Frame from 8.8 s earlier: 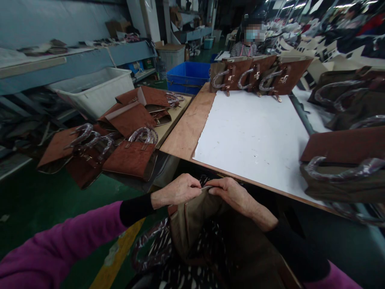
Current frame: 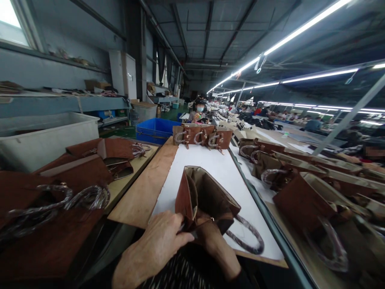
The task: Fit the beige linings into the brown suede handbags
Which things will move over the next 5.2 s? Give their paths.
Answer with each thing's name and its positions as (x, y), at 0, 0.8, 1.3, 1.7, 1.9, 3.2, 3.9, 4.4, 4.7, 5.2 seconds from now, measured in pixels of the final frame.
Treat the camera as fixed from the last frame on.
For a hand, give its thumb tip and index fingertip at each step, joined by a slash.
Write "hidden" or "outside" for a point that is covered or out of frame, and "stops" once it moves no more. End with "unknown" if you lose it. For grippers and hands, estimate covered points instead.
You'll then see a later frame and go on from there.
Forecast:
brown suede handbag with beige lining: (206, 201) (201, 212) outside outside outside outside outside outside outside outside
left hand: (190, 236)/(185, 236) (174, 277)/(173, 240) outside/(166, 222) outside outside outside outside outside outside outside
right hand: (192, 220)/(186, 210) (227, 224)/(222, 214) outside outside outside outside outside outside outside outside

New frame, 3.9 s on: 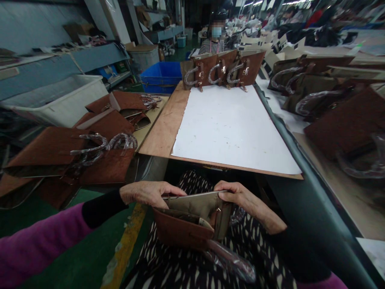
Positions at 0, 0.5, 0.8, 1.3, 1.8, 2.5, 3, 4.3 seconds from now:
brown suede handbag with beige lining: (191, 220) (189, 222) (188, 223) (185, 227) (186, 226) (187, 224) (188, 223) (190, 225)
left hand: (170, 223)/(191, 204) (171, 222)/(191, 207) (170, 221)/(191, 205) (171, 224)/(186, 210) (178, 210)/(181, 210) (176, 202)/(167, 210) (176, 202)/(166, 209) (179, 206)/(173, 213)
right hand: (220, 196)/(217, 199) (215, 195)/(217, 202) (203, 199)/(206, 206) (191, 199)/(201, 210) (191, 199)/(203, 209) (191, 197)/(194, 206) (205, 197)/(202, 200) (209, 205)/(205, 196)

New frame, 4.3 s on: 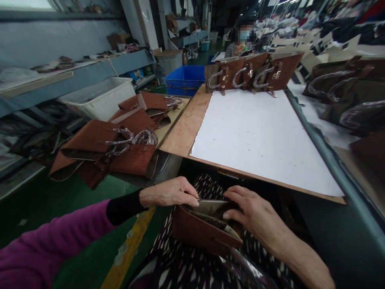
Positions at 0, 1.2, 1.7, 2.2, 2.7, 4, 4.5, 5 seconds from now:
brown suede handbag with beige lining: (208, 226) (221, 218) (214, 212) (200, 217) (196, 215) (198, 216) (198, 213) (201, 210)
left hand: (198, 205)/(191, 211) (214, 226)/(200, 178) (177, 194)/(190, 189) (186, 203)/(195, 192) (191, 194)/(195, 191) (190, 188)/(186, 197) (189, 188)/(185, 196) (205, 197)/(204, 192)
right hand: (227, 211)/(223, 201) (229, 187)/(228, 192) (249, 199)/(256, 205) (223, 204)/(211, 178) (209, 189)/(210, 194) (209, 188)/(209, 190) (209, 186)/(214, 190) (222, 202)/(221, 180)

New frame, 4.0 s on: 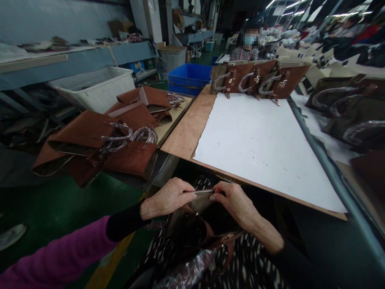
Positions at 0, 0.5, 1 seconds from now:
brown suede handbag with beige lining: (202, 227) (202, 225) (204, 220)
left hand: (195, 196)/(188, 205) (194, 197)/(188, 204) (209, 207)/(208, 201)
right hand: (213, 196)/(213, 198) (214, 194)/(218, 199) (227, 212)/(226, 188)

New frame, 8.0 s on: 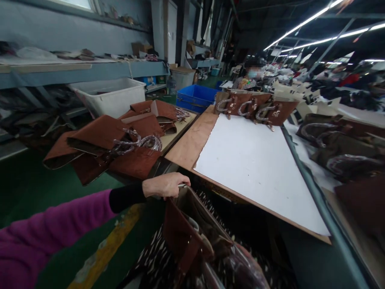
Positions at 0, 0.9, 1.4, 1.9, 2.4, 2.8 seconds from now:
brown suede handbag with beige lining: (196, 231) (205, 225) stops
left hand: (176, 198)/(189, 193) (186, 201)/(203, 206) (189, 203)/(206, 209) (188, 202)/(205, 208) (192, 202)/(208, 207) (192, 203)/(210, 209)

